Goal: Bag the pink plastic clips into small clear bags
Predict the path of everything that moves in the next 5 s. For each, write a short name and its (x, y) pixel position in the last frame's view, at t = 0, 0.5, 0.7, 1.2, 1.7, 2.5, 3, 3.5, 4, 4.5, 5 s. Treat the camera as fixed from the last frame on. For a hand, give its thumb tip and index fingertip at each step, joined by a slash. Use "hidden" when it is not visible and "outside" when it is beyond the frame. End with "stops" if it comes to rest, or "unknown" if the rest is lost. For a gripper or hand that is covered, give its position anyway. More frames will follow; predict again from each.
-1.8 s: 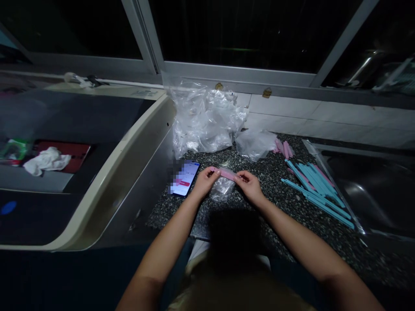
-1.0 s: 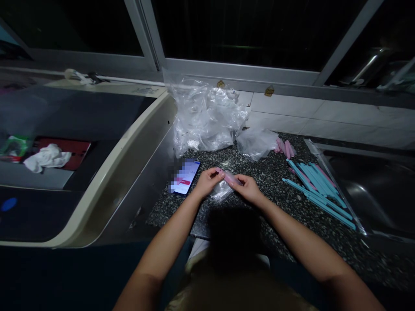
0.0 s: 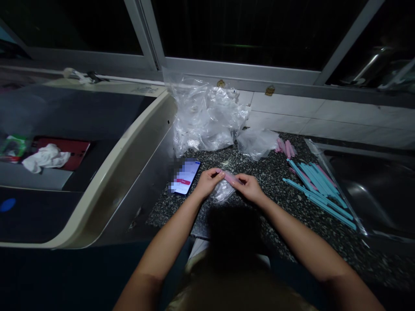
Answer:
pink plastic clip: (230, 178) (239, 169) (241, 167) (239, 173) (230, 170) (234, 174) (275, 150) (294, 137) (288, 145) hidden hidden
small clear plastic bag: (224, 189) (233, 182) (235, 180) (235, 181) (228, 180) (231, 183) (266, 160) (282, 141) (280, 145) hidden hidden
left hand: (227, 173)/(224, 177) (233, 181)/(230, 185) (234, 183)/(230, 189) (231, 180)/(229, 175) (222, 170)/(221, 168) (228, 172)/(227, 171) (270, 162)/(265, 160) (281, 144)/(272, 133) (276, 152)/(273, 146) (267, 136)/(269, 136) (217, 104)/(214, 104)
right hand: (230, 182)/(231, 184) (241, 173)/(239, 173) (242, 172)/(241, 172) (241, 175)/(238, 175) (233, 185)/(236, 185) (242, 180)/(240, 175) (280, 160)/(280, 158) (294, 143)/(296, 145) (288, 151)/(291, 152) (284, 132)/(282, 132) (239, 108)/(236, 104)

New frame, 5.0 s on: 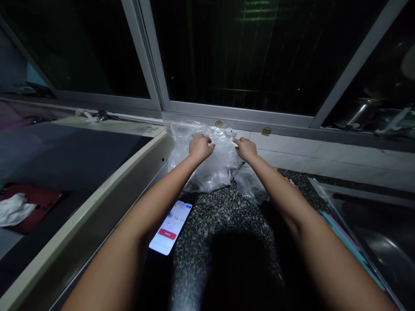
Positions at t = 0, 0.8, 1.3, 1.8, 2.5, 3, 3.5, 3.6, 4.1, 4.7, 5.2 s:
long clear plastic bag: (222, 153) (240, 156) (250, 212) (249, 223) (235, 216) (241, 203) (229, 202) stops
small clear plastic bag: hidden hidden hidden (286, 271) (295, 291) (292, 294) (273, 274) (266, 264) (243, 243) (242, 244) (235, 244)
left hand: (214, 145)/(211, 144) (220, 146)/(220, 146) (226, 213)/(230, 211) (224, 227)/(224, 226) (213, 211)/(212, 210) (238, 224)/(238, 215) (257, 265)/(265, 255) (252, 260)/(256, 249) (234, 244)/(233, 249) (208, 217)/(201, 215) (232, 238)/(232, 238)
right hand: (236, 147)/(233, 143) (266, 148)/(262, 146) (288, 219)/(280, 214) (275, 218)/(273, 220) (297, 277)/(292, 269) outside/(303, 298) (293, 284)/(286, 279) (284, 269)/(278, 267) (250, 235)/(249, 235) (246, 234)/(247, 235) (241, 240)/(241, 240)

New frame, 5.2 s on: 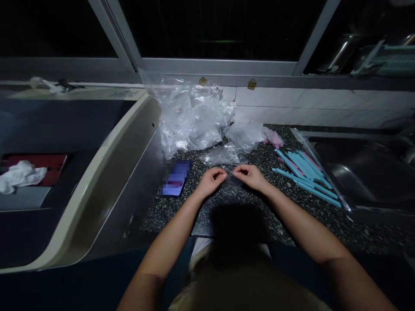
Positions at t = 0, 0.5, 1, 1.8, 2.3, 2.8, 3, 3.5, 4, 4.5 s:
left hand: (227, 175)/(227, 176) (225, 175)/(225, 176) (225, 174)/(224, 177) (225, 175)/(224, 177) (225, 175)/(225, 177) (225, 174)/(223, 176) (224, 173)/(221, 174) (221, 171)/(218, 171) (219, 168)/(216, 171) (230, 178)/(226, 176)
right hand: (233, 174)/(233, 176) (233, 173)/(233, 174) (230, 176)/(232, 178) (232, 176)/(232, 177) (232, 175)/(232, 177) (231, 177)/(231, 178) (231, 177)/(231, 180) (229, 180)/(229, 183) (228, 182)/(228, 184) (232, 173)/(232, 175)

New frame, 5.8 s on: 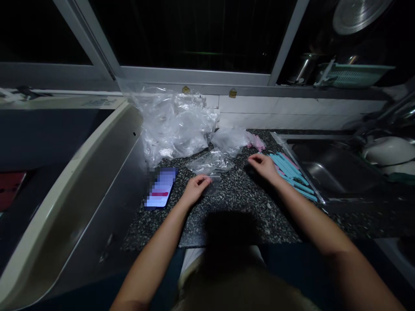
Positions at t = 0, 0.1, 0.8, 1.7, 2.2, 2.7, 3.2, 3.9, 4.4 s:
pink plastic clip: hidden hidden (264, 158) (266, 151) (229, 168) (215, 178) stops
left hand: (213, 179)/(211, 182) (213, 180)/(212, 182) (212, 180)/(211, 183) (211, 181)/(210, 182) (212, 180)/(210, 183) (213, 181)/(212, 181) (212, 177)/(211, 184) (209, 175)/(208, 184) (199, 171)/(212, 183)
right hand: (248, 160)/(246, 160) (268, 158)/(266, 157) (267, 159)/(271, 160) (270, 155)/(270, 156) (234, 172)/(231, 170) (221, 181)/(219, 178) (220, 183)/(218, 180) (223, 183)/(223, 177) (223, 184)/(222, 183)

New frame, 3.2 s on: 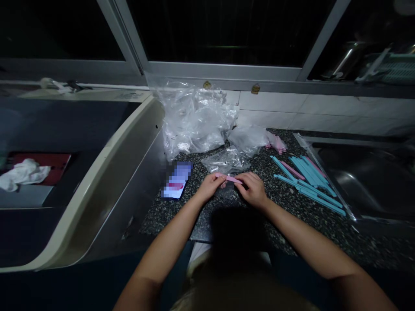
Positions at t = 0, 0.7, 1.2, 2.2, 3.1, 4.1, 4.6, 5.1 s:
small clear plastic bag: (228, 187) (226, 185) (225, 184) (225, 188) (225, 189) (207, 182) (210, 183) (213, 184)
pink plastic clip: (230, 179) (231, 178) (230, 179) (229, 179) (230, 178) (211, 172) (217, 172) (220, 172)
left hand: (228, 176)/(225, 183) (225, 173)/(222, 182) (215, 168)/(226, 181) (219, 169)/(226, 185) (219, 170)/(226, 185) (199, 165)/(206, 179) (202, 166)/(206, 177) (205, 167)/(210, 178)
right hand: (235, 183)/(233, 179) (239, 183)/(239, 176) (238, 184)/(237, 182) (239, 183)/(236, 179) (240, 182)/(236, 179) (221, 175)/(217, 173) (226, 175)/(222, 173) (229, 176)/(226, 173)

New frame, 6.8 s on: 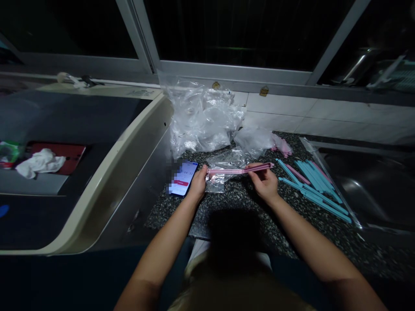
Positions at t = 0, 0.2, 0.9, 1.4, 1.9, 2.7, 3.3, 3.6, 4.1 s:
pink plastic clip: (241, 170) (243, 170) (243, 171) (246, 175) (247, 174) (244, 176) (241, 179) stops
left hand: (207, 163)/(214, 174) (207, 163)/(212, 174) (208, 162)/(211, 176) (211, 165)/(215, 182) (218, 173)/(216, 179) (228, 182)/(224, 183) (222, 174)/(221, 178) stops
right hand: (250, 172)/(248, 168) (252, 171)/(249, 168) (252, 172)/(252, 170) (242, 177)/(242, 175) (244, 175)/(243, 174) (241, 177)/(241, 177) (238, 180)/(237, 180) (236, 181)/(236, 181) (236, 183)/(234, 180)

